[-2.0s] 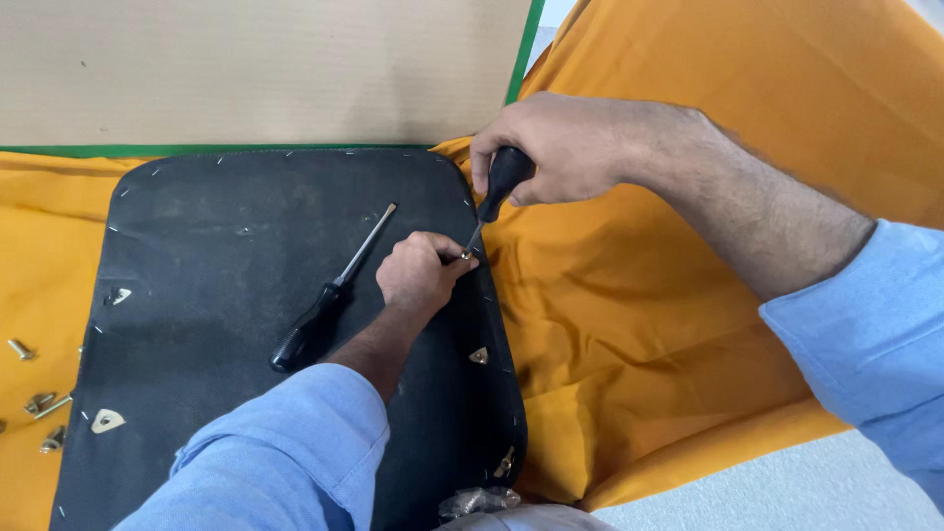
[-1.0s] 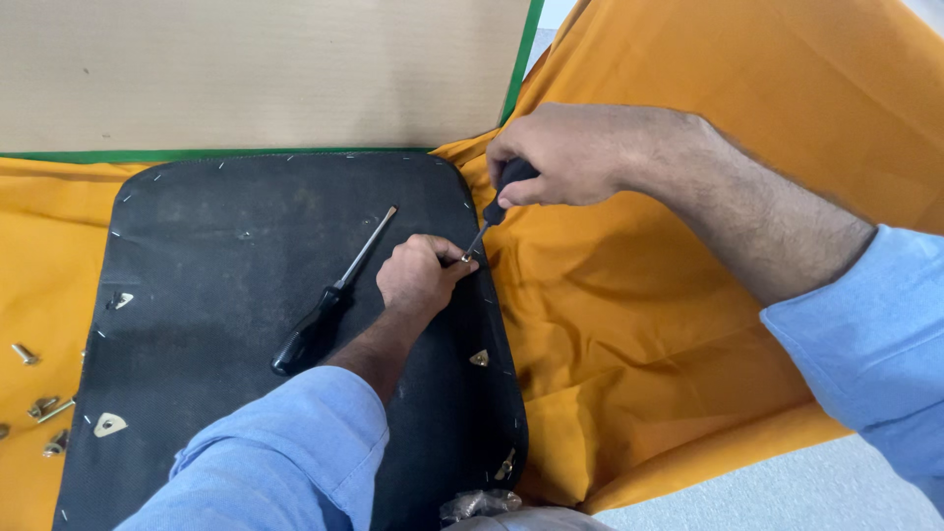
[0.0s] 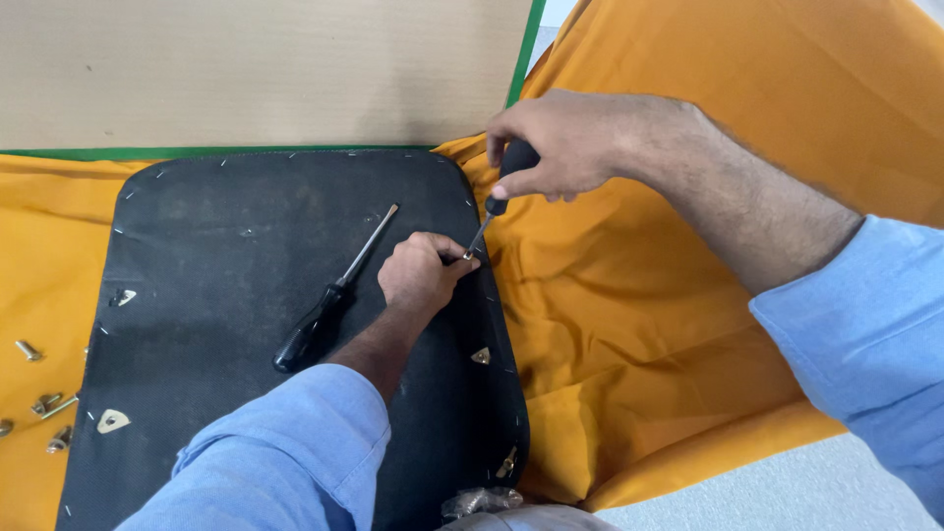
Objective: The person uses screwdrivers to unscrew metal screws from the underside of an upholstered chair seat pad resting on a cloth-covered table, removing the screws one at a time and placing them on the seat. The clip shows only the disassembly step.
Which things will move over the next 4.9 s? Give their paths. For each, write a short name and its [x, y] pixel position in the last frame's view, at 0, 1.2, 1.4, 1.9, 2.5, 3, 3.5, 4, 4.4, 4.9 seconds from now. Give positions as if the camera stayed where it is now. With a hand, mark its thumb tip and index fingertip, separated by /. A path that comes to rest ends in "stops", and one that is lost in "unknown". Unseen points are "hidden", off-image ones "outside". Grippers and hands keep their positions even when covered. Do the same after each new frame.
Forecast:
right hand: [499, 185]/[515, 158] [502, 190]/[504, 165] [498, 197]/[504, 177] [500, 201]/[487, 177] [506, 192]/[513, 173] [491, 197]/[482, 177] [484, 199]/[465, 169] [517, 191]/[525, 159] [512, 190]/[519, 157] [498, 177]/[516, 174]

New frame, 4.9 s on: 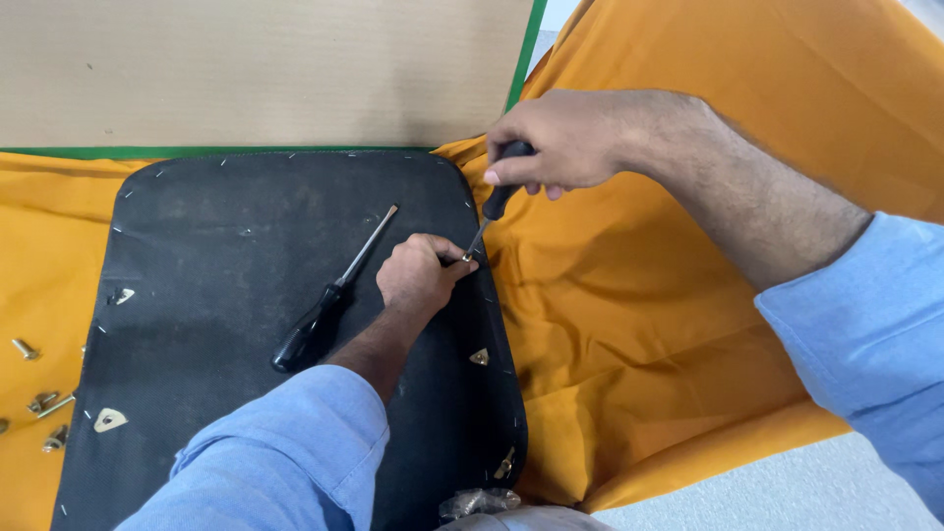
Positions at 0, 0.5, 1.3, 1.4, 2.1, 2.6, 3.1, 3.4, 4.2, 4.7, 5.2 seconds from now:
right hand: [494, 177]/[513, 173] [491, 200]/[472, 175] [493, 167]/[533, 164] [489, 183]/[497, 168] [503, 193]/[501, 170] [500, 206]/[506, 163] [493, 173]/[517, 172] [508, 173]/[534, 169] [499, 201]/[486, 195] [471, 216]/[469, 172] [492, 180]/[525, 180]

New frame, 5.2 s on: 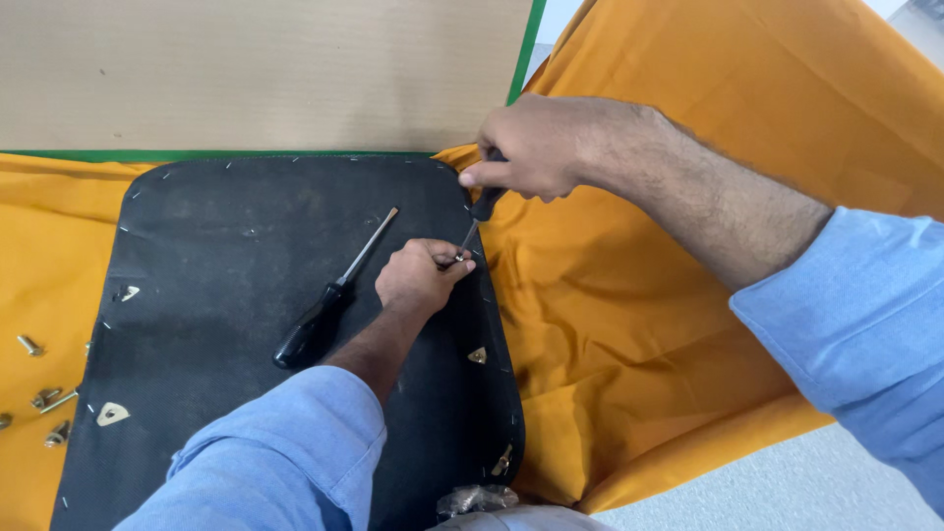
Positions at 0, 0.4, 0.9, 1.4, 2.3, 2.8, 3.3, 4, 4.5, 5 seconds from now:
black-handled screwdriver: [485, 201] [478, 198] [538, 294] [565, 378] [572, 347] [559, 331] [534, 331] [524, 321] [529, 333] [524, 321]
short metal screw: [459, 258] [451, 255] [402, 268] stops
left hand: [474, 267]/[463, 260] [466, 255]/[458, 253] [436, 341]/[431, 308] [479, 405]/[477, 375] [505, 378]/[495, 367] [501, 373]/[488, 362] [498, 373]/[483, 364] [491, 374]/[486, 365] stops
right hand: [493, 182]/[526, 181] [471, 180]/[480, 171] [558, 292]/[548, 282] [588, 398]/[593, 378] [584, 364]/[584, 309] [569, 335]/[568, 287] [540, 334]/[538, 286] [516, 302]/[539, 288] [536, 290]/[522, 318] [500, 313]/[526, 306]

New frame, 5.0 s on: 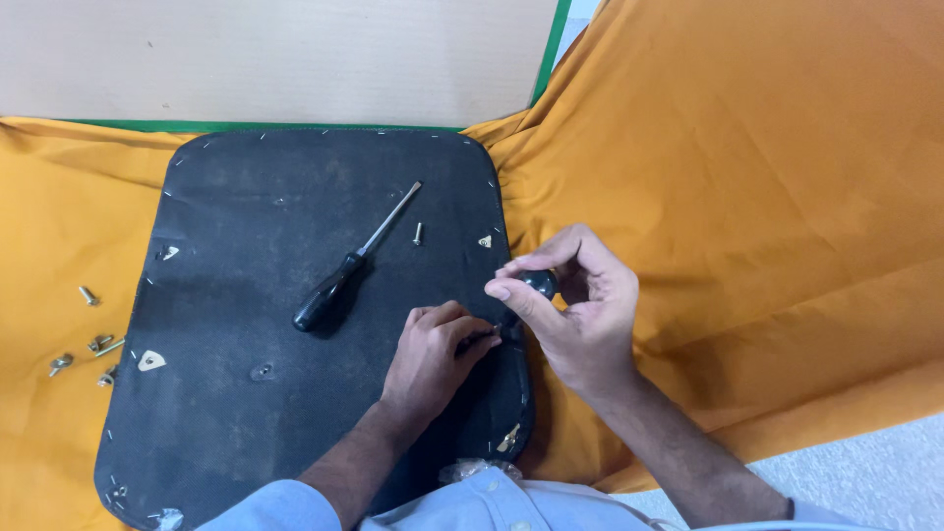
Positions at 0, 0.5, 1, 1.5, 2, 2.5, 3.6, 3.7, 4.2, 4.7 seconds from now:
black-handled screwdriver: [525, 292] [526, 294] [527, 298] [525, 292] [531, 291] [526, 292] [530, 288] [538, 285] [531, 291] [543, 286]
right hand: [500, 282]/[529, 276] [520, 256]/[539, 279] [536, 300]/[556, 288] [511, 307]/[487, 290] [555, 286]/[580, 270] [525, 314]/[498, 292] [508, 307]/[493, 284] [546, 301]/[547, 270] [532, 303]/[519, 280] [555, 308]/[560, 264]

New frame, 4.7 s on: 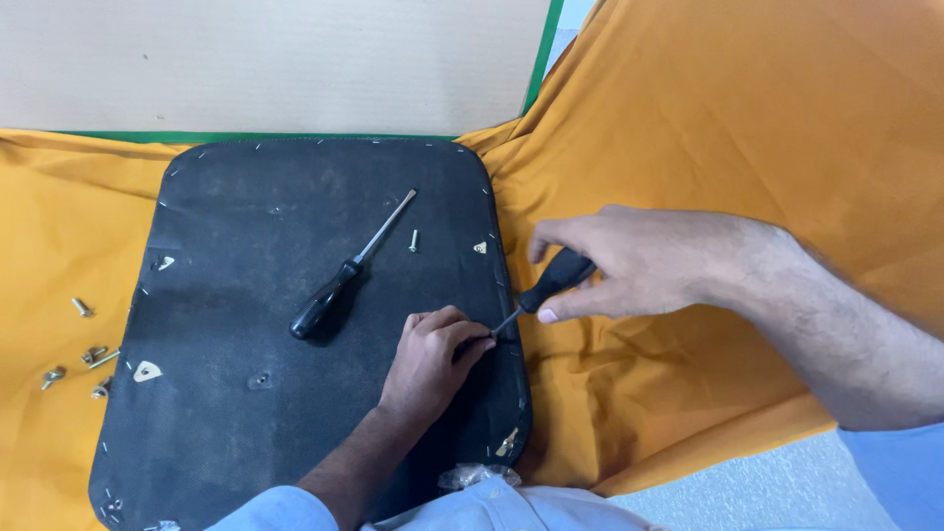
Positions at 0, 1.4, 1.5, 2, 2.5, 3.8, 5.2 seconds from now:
right hand: [553, 312]/[557, 269] [558, 278]/[580, 277] [516, 318]/[488, 297] [526, 297]/[527, 240] [524, 319]/[499, 292] [539, 296]/[563, 277] [502, 318]/[483, 292]

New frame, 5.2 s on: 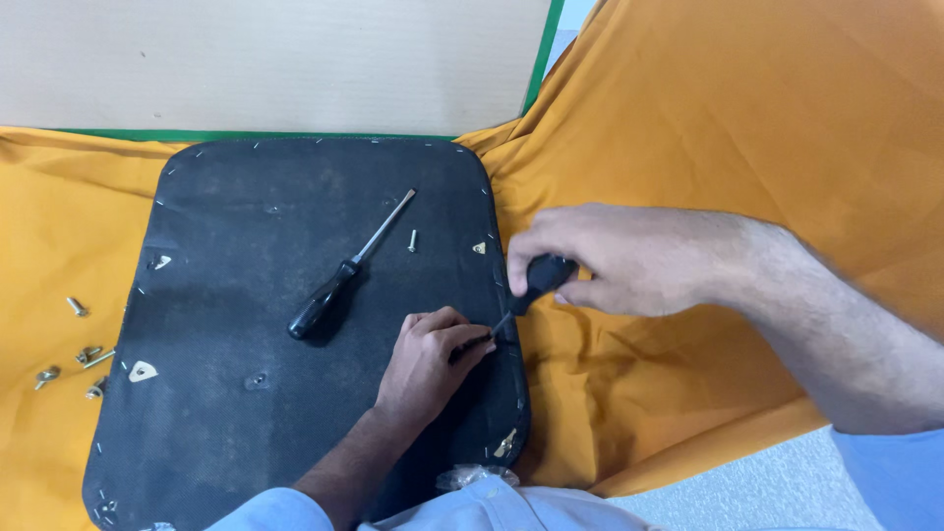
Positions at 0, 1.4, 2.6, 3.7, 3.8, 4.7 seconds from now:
right hand: [498, 318]/[480, 293] [550, 297]/[532, 264] [519, 321]/[525, 293] [539, 310]/[543, 291] [515, 309]/[499, 289] [558, 275]/[579, 280]

